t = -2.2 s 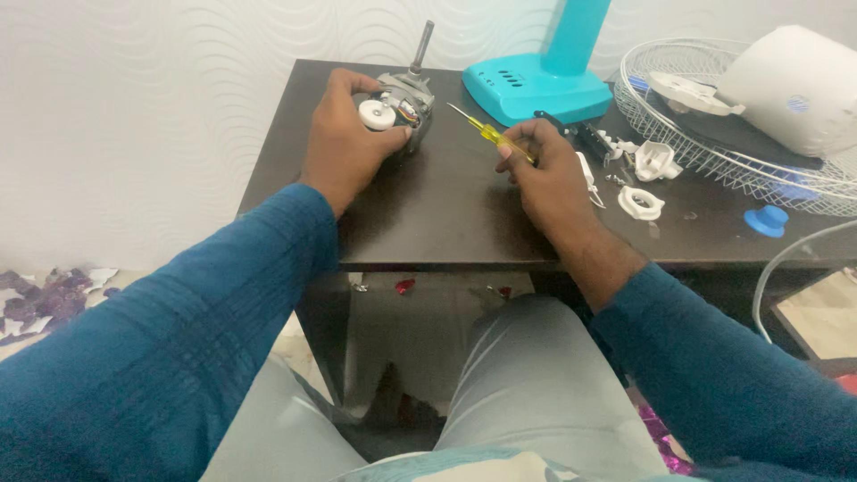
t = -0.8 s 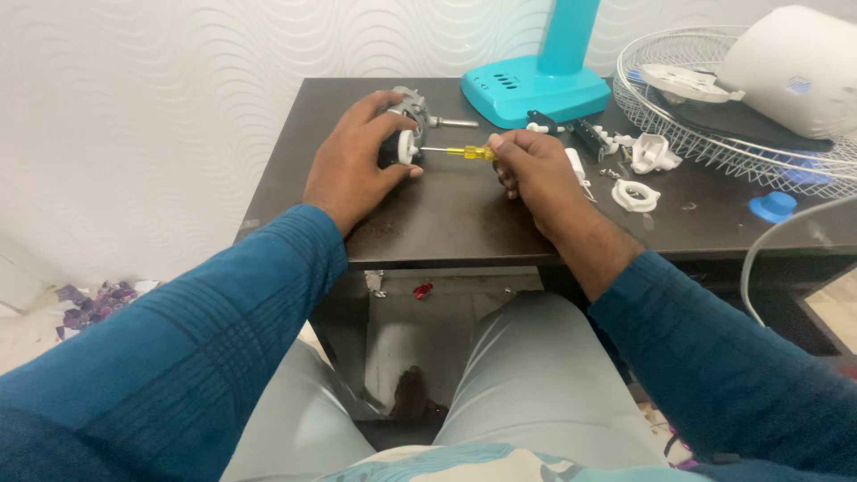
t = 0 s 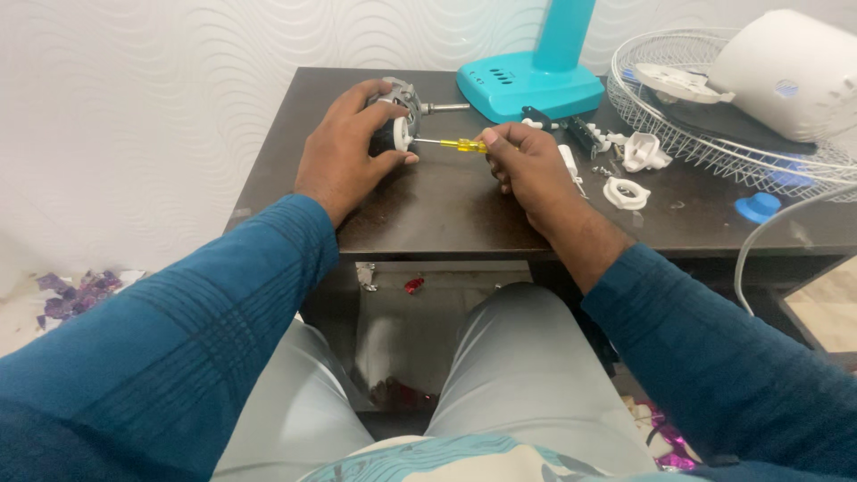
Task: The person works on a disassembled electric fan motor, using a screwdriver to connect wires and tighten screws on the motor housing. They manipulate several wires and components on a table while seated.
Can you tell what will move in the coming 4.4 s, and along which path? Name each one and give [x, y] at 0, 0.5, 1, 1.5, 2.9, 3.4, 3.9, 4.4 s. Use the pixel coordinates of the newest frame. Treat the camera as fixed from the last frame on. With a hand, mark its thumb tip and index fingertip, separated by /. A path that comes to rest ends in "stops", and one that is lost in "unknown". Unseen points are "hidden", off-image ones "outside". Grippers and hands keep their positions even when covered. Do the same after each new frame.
right hand: [487, 133]/[479, 146] [477, 140]/[473, 170] [472, 155]/[479, 153] [469, 160]/[485, 153] [464, 148]/[478, 149] [460, 161]/[477, 151] [462, 155]/[477, 152] [460, 153]/[470, 147]

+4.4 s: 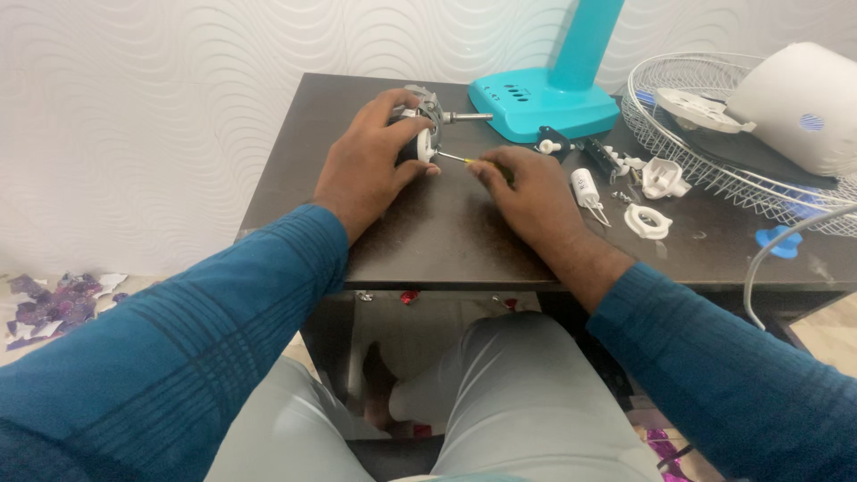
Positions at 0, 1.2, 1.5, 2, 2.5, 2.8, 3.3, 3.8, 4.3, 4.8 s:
grey metal fan motor: [416, 119] [420, 119] [420, 118] [418, 119] [420, 119] [422, 119] [419, 120] [420, 119] [418, 120] [436, 126]
yellow-handled screwdriver: [481, 166] [480, 144] [459, 144] [463, 147] [469, 144] [471, 142] [501, 154] [525, 163] [522, 153] [480, 158]
small metal screw: [437, 153] [439, 152] hidden hidden hidden hidden hidden [504, 175] [502, 175] hidden
left hand: [437, 169]/[431, 126] [437, 171]/[432, 125] [435, 167]/[433, 124] [437, 168]/[433, 126] [438, 170]/[434, 126] [439, 169]/[435, 125] [437, 173]/[434, 125] [441, 171]/[432, 119] [382, 94]/[372, 66] [412, 126]/[404, 110]
right hand: [475, 169]/[484, 162] [457, 146]/[463, 170] [435, 145]/[442, 169] [433, 155]/[440, 157] [438, 154]/[445, 152] [437, 157]/[442, 151] [478, 168]/[487, 160] [499, 178]/[515, 167] [497, 153]/[505, 152] [444, 162]/[473, 136]

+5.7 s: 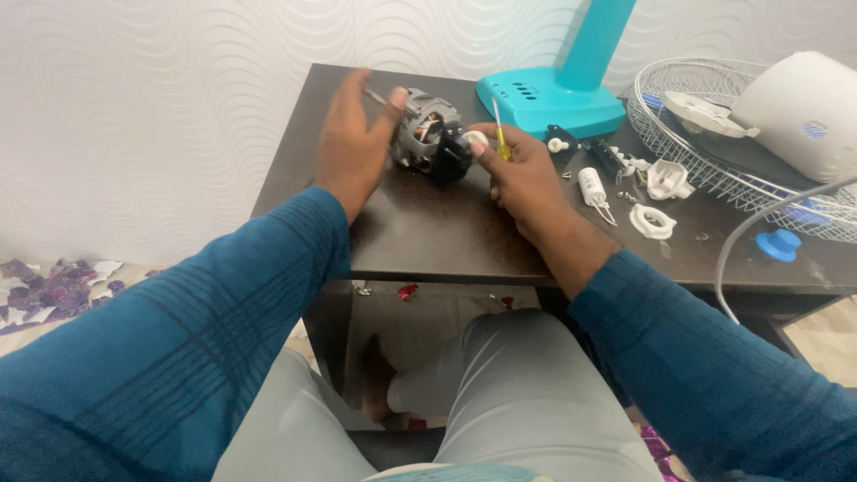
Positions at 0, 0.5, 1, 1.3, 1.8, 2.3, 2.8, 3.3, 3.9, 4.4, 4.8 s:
grey metal fan motor: [428, 134] [435, 134] [435, 134] [425, 134] [431, 131] [425, 125] [411, 116] [413, 117] [414, 115] [408, 112] [407, 110]
yellow-handled screwdriver: [502, 145] [529, 141] [518, 147] [521, 132] [516, 135] [500, 144] [489, 151] [482, 173] [462, 184] stops
left hand: [399, 93]/[365, 71] [378, 93]/[374, 99] [364, 112]/[356, 104] [364, 91]/[347, 91] [469, 184]/[461, 125] [458, 185]/[452, 115] [426, 109]/[428, 107] [451, 157]/[433, 101] [444, 139]/[435, 113] [439, 155]/[427, 108] [438, 152]/[428, 108]
right hand: [475, 148]/[471, 139] [503, 132]/[496, 136] [486, 150]/[493, 144] [498, 127]/[491, 156] [497, 136]/[496, 142] [487, 155]/[484, 130] [479, 157]/[484, 142] [481, 177]/[473, 168] [463, 169]/[465, 160] [507, 170]/[525, 150] [509, 173]/[518, 159]

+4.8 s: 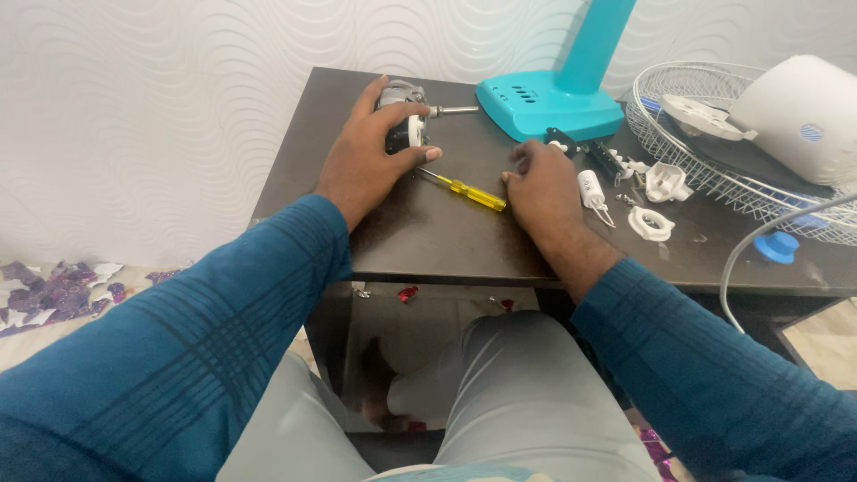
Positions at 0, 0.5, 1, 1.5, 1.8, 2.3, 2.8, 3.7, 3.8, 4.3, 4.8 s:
left hand: [436, 155]/[426, 112] [439, 154]/[427, 113] [441, 159]/[432, 112] [447, 164]/[438, 116] [446, 167]/[440, 120] [445, 167]/[441, 119] [444, 170]/[441, 121] [443, 169]/[442, 122] [446, 170]/[442, 123] [440, 164]/[441, 119] [439, 164]/[441, 119]
right hand: [506, 176]/[515, 163] [509, 175]/[519, 176] [492, 122]/[497, 122] [448, 143]/[448, 133] [448, 139]/[444, 129] [444, 144]/[447, 134] [440, 146]/[445, 137] [441, 146]/[443, 132] [441, 145]/[445, 135] [441, 142]/[441, 137] [445, 149]/[445, 133]

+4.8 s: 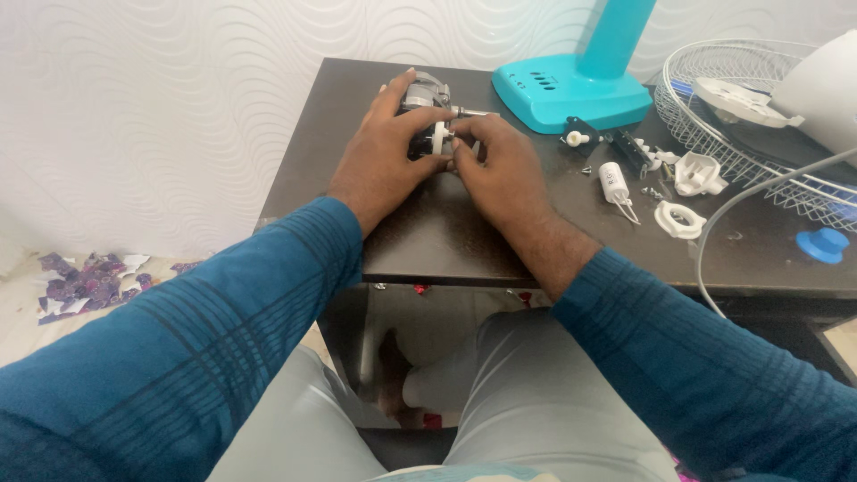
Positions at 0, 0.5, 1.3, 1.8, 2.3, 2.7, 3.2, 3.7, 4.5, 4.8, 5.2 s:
yellow-handled screwdriver: [471, 181] [471, 181] [471, 181] [471, 181] [471, 181] [471, 181] [485, 171] [507, 146] stops
right hand: [455, 144]/[456, 127] [457, 141]/[459, 130] [449, 141]/[453, 139] [451, 143]/[454, 128] [454, 141]/[462, 136] [462, 138]/[475, 137] [486, 172]/[496, 167] [495, 150]/[496, 130] [501, 152]/[504, 132] stops

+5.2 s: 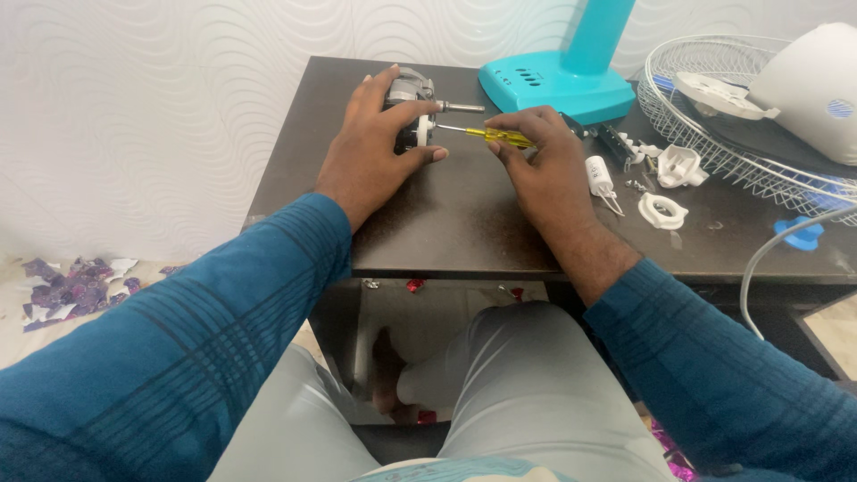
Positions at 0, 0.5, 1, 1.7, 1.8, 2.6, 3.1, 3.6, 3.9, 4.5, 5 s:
right hand: [492, 146]/[491, 126] [489, 146]/[491, 128] [485, 151]/[495, 133] [497, 133]/[500, 153] [493, 139]/[498, 141] [491, 142]/[497, 146] [489, 150]/[503, 139] [495, 139]/[493, 154] [486, 150]/[503, 133] [490, 143]/[495, 152] [487, 147]/[499, 142]

